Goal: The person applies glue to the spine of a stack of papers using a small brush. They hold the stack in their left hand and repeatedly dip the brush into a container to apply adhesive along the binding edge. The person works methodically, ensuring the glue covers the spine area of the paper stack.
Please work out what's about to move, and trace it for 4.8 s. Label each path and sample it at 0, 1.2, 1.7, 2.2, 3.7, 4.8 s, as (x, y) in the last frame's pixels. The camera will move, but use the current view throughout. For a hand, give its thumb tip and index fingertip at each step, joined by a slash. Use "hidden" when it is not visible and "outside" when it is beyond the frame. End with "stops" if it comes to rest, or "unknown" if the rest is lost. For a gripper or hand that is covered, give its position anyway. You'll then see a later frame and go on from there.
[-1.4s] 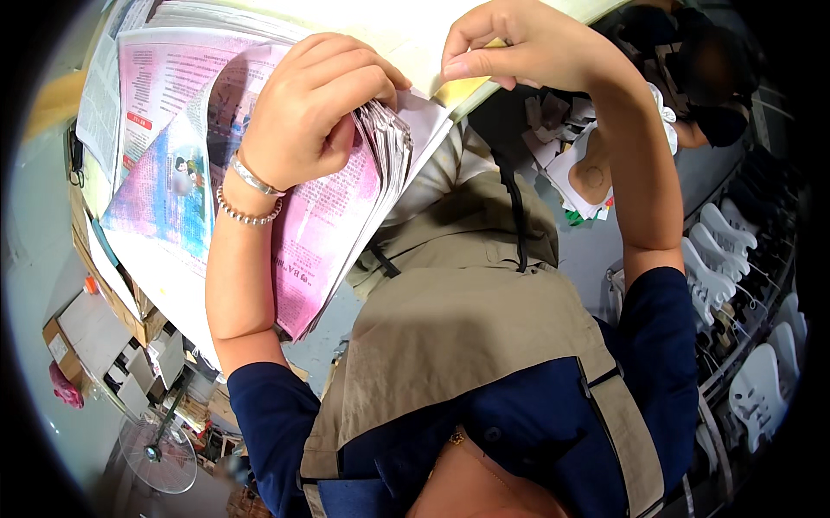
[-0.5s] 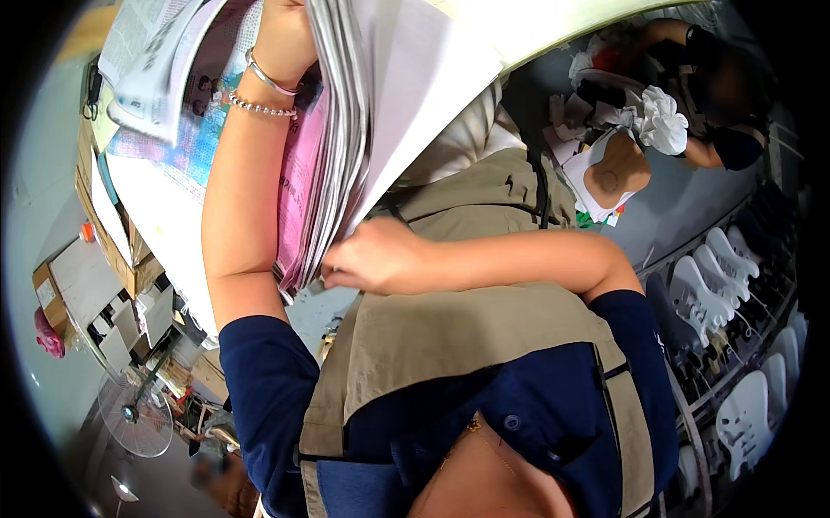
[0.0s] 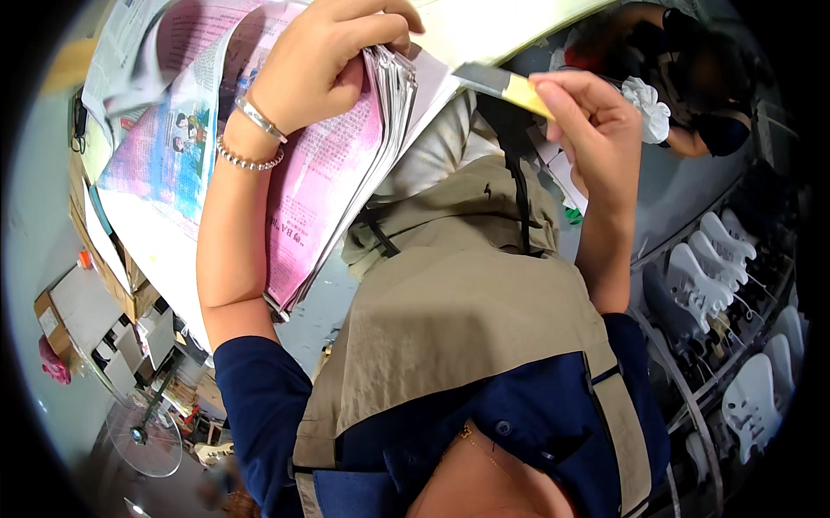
flat knife with yellow handle: (517, 89) (513, 61) (510, 46) (487, 62) (528, 87) (510, 92)
left hand: (353, 62)/(386, 46) (354, 83)/(354, 73) (347, 72)/(374, 63) (367, 76)/(382, 63) (378, 66)/(378, 65) (335, 106)/(338, 74)
right hand: (537, 94)/(526, 88) (535, 55)/(523, 53) (502, 23)/(506, 33) (470, 46)/(475, 58) (549, 86)/(541, 80) (527, 89)/(519, 79)

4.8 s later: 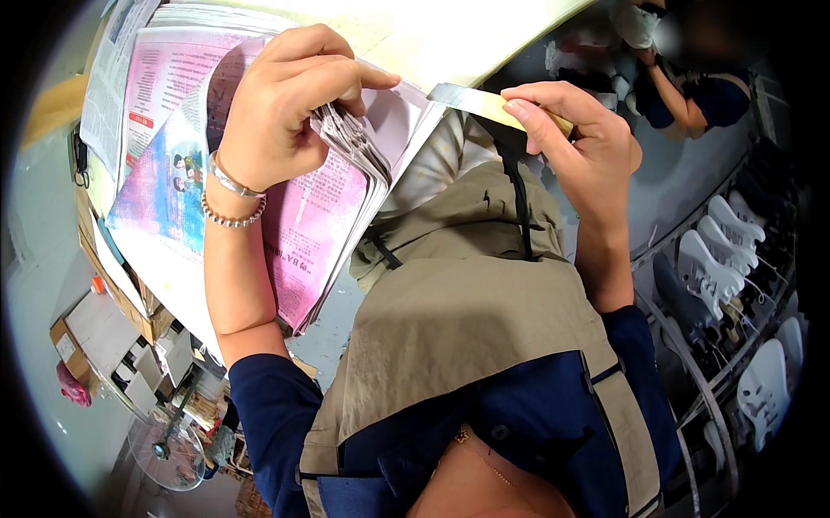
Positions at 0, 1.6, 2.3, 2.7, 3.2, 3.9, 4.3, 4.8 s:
stack of pink printed newspaper sheets: (322, 205) (326, 205) (332, 202) (330, 201) (298, 209) (316, 206) stops
flat knife with yellow handle: (499, 109) (497, 101) (472, 72) (469, 89) (485, 102) (507, 122) (494, 118) (491, 122)
left hand: (325, 139)/(323, 108) (336, 111)/(346, 99) (340, 104)/(377, 89) (340, 104)/(376, 87) (326, 77)/(318, 83) (342, 112)/(348, 88) (356, 123)/(344, 107) (358, 131)/(346, 110)
right hand: (516, 105)/(509, 94) (513, 96)/(507, 86) (455, 54)/(464, 63) (455, 76)/(460, 84) (351, 276)/(354, 261) (525, 123)/(517, 117) (511, 112)/(507, 106) (505, 120)/(501, 110)

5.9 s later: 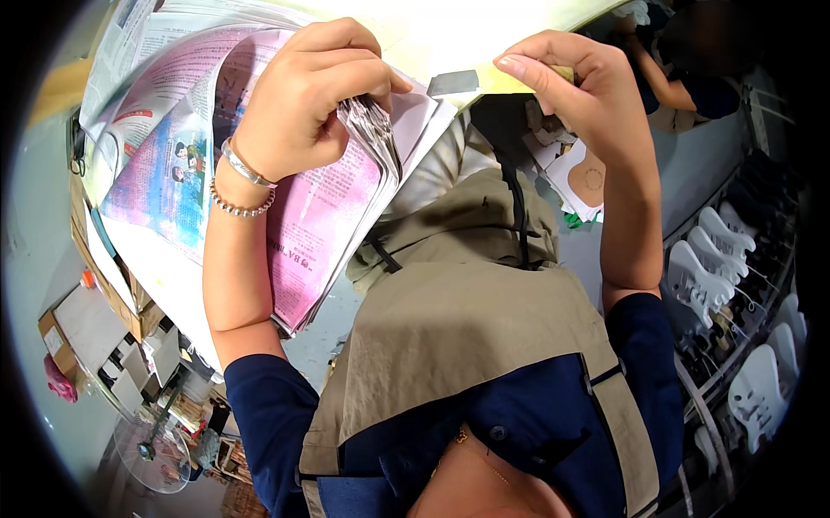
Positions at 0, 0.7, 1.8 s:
flat knife with yellow handle: (499, 79) (493, 70) (472, 99)
right hand: (506, 63)/(500, 64) (489, 48)/(497, 58) (459, 86)/(463, 93)

